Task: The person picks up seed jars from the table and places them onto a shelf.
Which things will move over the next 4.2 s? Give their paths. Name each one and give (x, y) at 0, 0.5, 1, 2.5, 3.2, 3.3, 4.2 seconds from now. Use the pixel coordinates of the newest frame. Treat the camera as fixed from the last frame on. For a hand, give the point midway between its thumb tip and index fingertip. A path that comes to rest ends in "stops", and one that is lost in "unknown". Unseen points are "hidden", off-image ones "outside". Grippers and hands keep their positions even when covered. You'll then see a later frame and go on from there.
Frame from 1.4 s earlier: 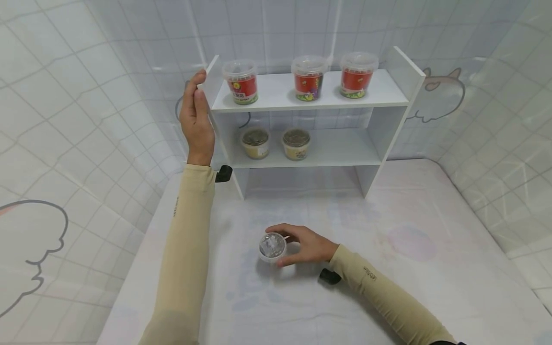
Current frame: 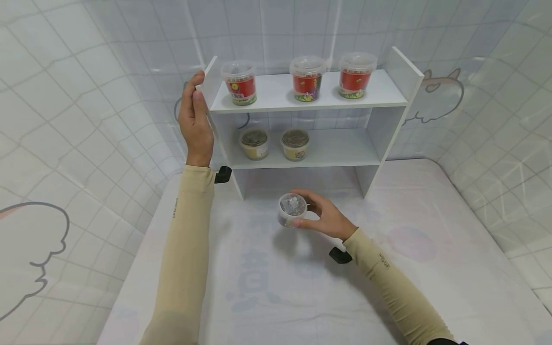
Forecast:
small clear seed jar with orange label: (292, 209) (298, 201) (309, 188) (341, 144) stops
right hand: (285, 208) (292, 200) (305, 186) (336, 138) (337, 134) (336, 134) (363, 150)

